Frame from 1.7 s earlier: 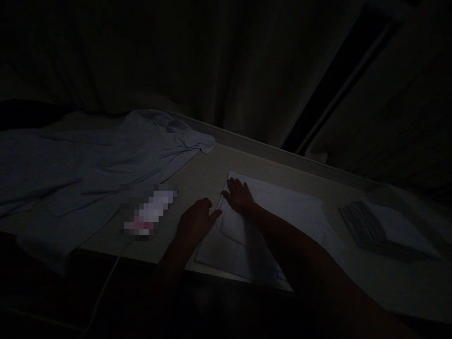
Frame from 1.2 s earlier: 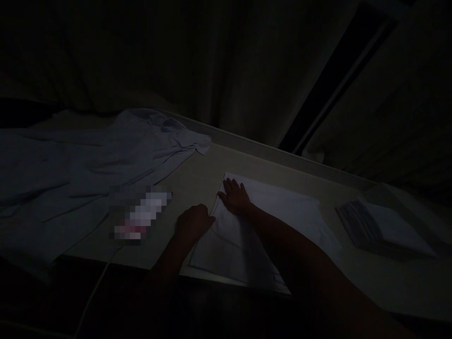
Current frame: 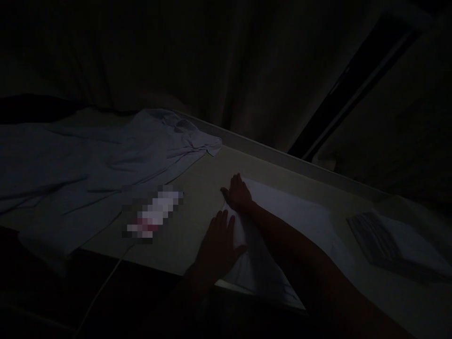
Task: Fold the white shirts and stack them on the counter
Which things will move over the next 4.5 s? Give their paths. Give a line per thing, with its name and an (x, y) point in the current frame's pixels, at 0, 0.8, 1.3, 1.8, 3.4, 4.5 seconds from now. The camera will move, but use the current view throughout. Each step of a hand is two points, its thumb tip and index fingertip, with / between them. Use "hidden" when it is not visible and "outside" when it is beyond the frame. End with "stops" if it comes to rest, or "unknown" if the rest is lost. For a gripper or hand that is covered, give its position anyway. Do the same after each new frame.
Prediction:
left hand: (246, 246)/(234, 218) (245, 246)/(234, 218) (246, 246)/(234, 217) (247, 246)/(232, 220) (283, 271)/(284, 254) (343, 298)/(337, 279)
right hand: (222, 188)/(234, 176) (232, 181)/(234, 176) (231, 179)/(236, 172) (222, 199)/(228, 187) (379, 299)/(377, 278) (374, 277)/(367, 263)

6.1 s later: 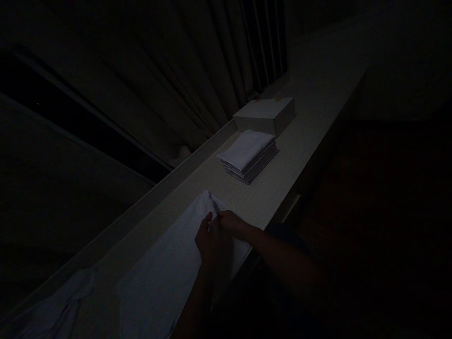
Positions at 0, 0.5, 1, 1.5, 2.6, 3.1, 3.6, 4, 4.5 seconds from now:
white shirt: (180, 271) (183, 268) (184, 268) (187, 273) (196, 274) (197, 271) (194, 274) (192, 277) (192, 277)
left hand: (218, 219)/(213, 214) (234, 229)/(233, 222) (224, 240)/(223, 226) (227, 253)/(224, 235) unknown
right hand: (217, 223)/(212, 225) (237, 214)/(235, 213) (232, 216)/(232, 216) (220, 199)/(216, 197) (202, 195)/(207, 193) (204, 197)/(211, 194) unknown

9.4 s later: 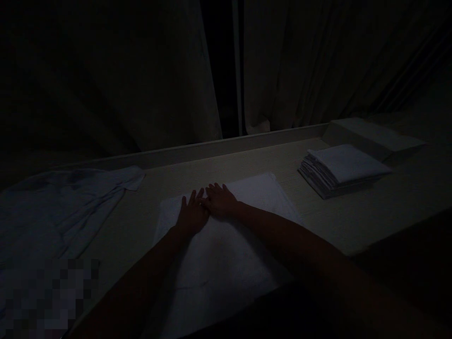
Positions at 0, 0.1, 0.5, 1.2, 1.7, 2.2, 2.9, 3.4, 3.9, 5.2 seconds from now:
left hand: (210, 207)/(210, 195) (206, 206)/(204, 193) (185, 206)/(169, 197) (186, 205)/(165, 200) stops
right hand: (202, 202)/(205, 190) (202, 202)/(207, 190) (251, 187)/(259, 175) (259, 185)/(264, 173) (258, 184)/(263, 172) unknown

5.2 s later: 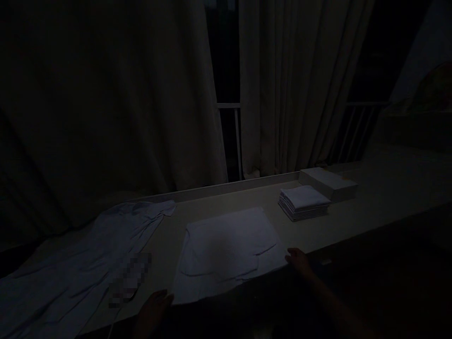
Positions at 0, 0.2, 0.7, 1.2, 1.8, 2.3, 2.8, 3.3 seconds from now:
white shirt: (229, 250) (229, 250) (234, 257) stops
right hand: (287, 255)/(286, 250) (292, 256)/(291, 249) (297, 260)/(287, 252) (293, 260)/(285, 246) (294, 263)/(282, 255) (295, 263)/(283, 256) (294, 264)/(284, 257) (291, 265)/(284, 258)

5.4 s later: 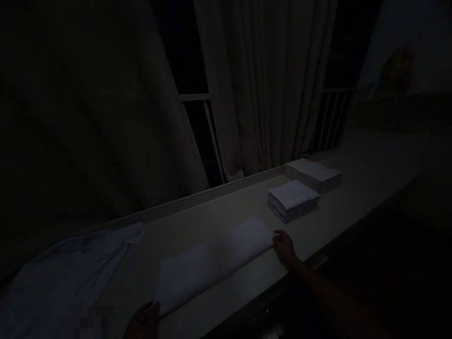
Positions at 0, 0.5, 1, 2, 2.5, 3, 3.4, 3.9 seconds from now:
white shirt: (215, 261) (220, 269) stops
left hand: (159, 315)/(161, 308) (161, 314)/(159, 309) (193, 274)/(191, 261) (193, 268)/(185, 255) (235, 274)/(234, 257) (228, 279)/(231, 260) (233, 273)/(235, 256) (232, 274)/(234, 257)
right hand: (277, 238)/(275, 232) (270, 243)/(268, 237) (233, 241)/(236, 231) (256, 232)/(260, 222) (256, 230)/(261, 220) (220, 277)/(221, 257) (241, 262)/(244, 242) (261, 243)/(265, 229)

